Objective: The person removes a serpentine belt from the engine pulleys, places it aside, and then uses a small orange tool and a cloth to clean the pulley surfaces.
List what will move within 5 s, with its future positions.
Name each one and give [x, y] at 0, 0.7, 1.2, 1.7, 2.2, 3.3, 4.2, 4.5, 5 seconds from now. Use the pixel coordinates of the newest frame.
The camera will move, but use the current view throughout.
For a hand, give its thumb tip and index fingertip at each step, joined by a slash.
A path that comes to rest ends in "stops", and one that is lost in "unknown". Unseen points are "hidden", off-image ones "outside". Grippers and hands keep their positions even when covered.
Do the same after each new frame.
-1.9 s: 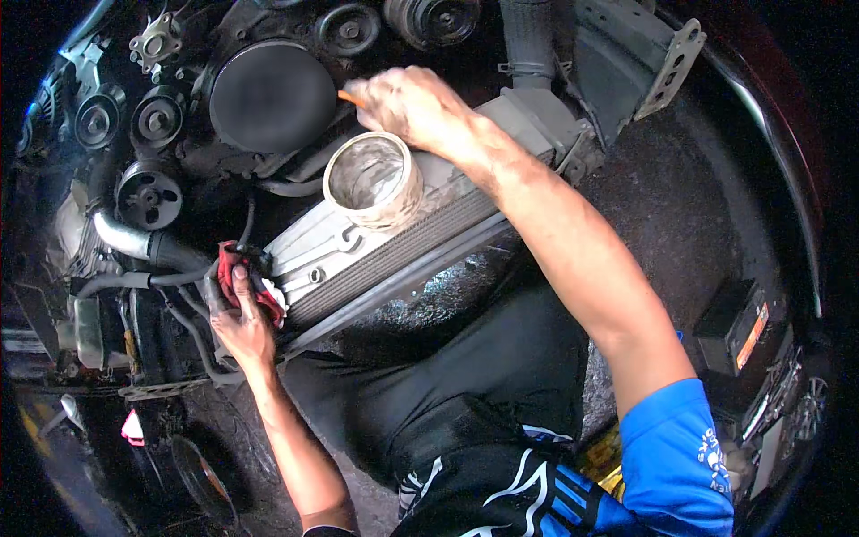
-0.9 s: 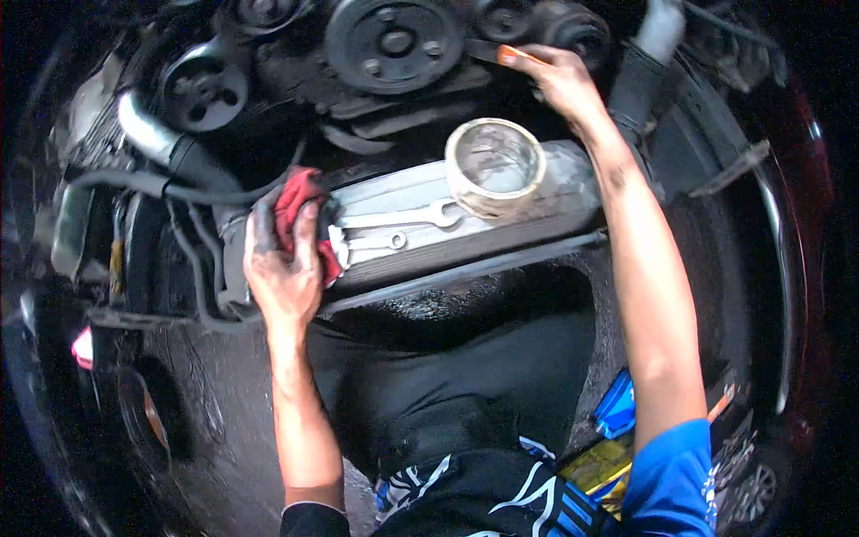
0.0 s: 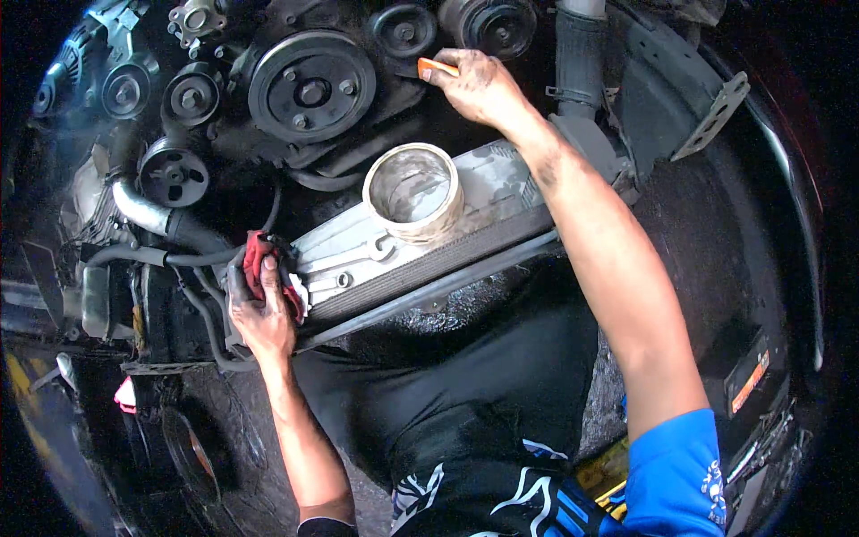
small orange-handled brush: [429, 68] [426, 76] [435, 76] [446, 76] [466, 70] [446, 79] [368, 20] [342, 27] [353, 50]
red cloth rag: [266, 268] [268, 266] [273, 257] [284, 256] [293, 254] [280, 250] stops
left hand: [266, 259]/[253, 246] [272, 263]/[255, 253] [284, 257]/[260, 245] [300, 262]/[268, 245] [310, 265]/[273, 242] [290, 254]/[262, 243] stops
right hand: [421, 71]/[429, 66] [422, 76]/[433, 77] [431, 75]/[446, 76] [439, 74]/[452, 74] [457, 73]/[474, 77] [444, 87]/[448, 75] [367, 28]/[361, 9] [358, 39]/[350, 23] [354, 65]/[352, 37]

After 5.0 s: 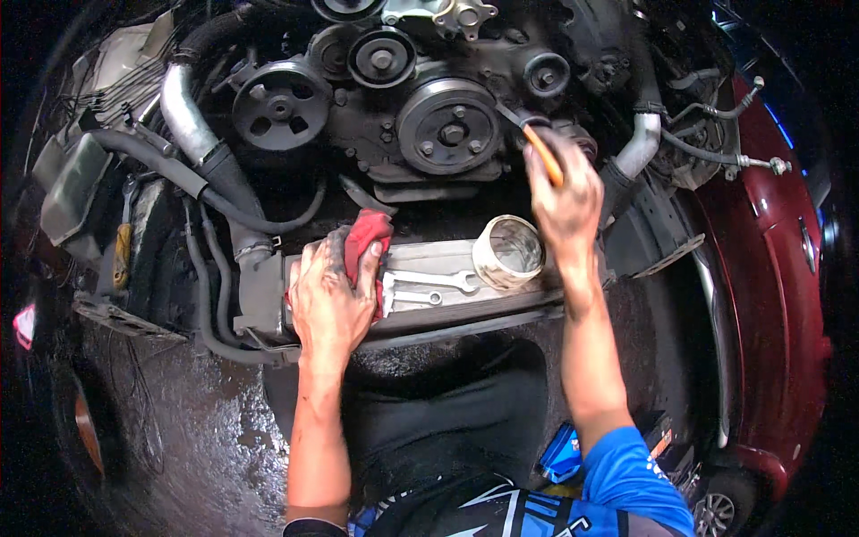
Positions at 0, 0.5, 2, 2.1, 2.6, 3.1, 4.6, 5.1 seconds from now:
small orange-handled brush: [536, 141] [395, 299] hidden hidden [565, 253] [567, 257] [560, 260] [559, 251]
red cloth rag: [365, 246] [355, 283] [368, 251] [372, 250] [382, 249] [384, 248] [377, 253] [371, 253]
left hand: [373, 250]/[342, 233] [365, 279]/[344, 255] [376, 268]/[351, 225] [378, 269]/[351, 225] [393, 270]/[364, 228] [388, 267]/[363, 229] [385, 267]/[357, 232] [377, 266]/[352, 233]
right hand: [530, 151]/[540, 133] [389, 308]/[392, 284] [555, 242]/[563, 231] [559, 242]/[566, 231] [568, 239]/[574, 234] [554, 250]/[568, 246] [553, 259]/[551, 239] [553, 255]/[560, 239]

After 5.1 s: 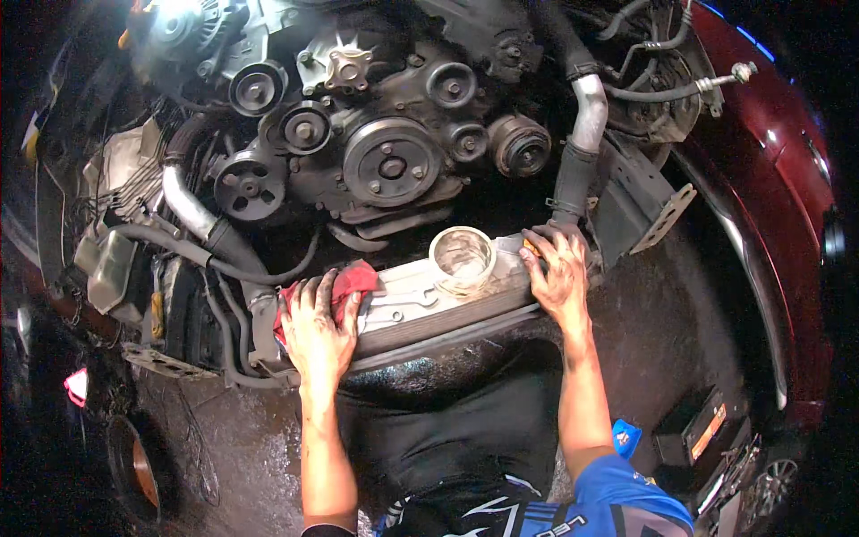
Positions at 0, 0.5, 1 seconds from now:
red cloth rag: [348, 286] [323, 291] [359, 295]
left hand: [354, 296]/[329, 273] [319, 291]/[310, 272] [368, 307]/[340, 278]

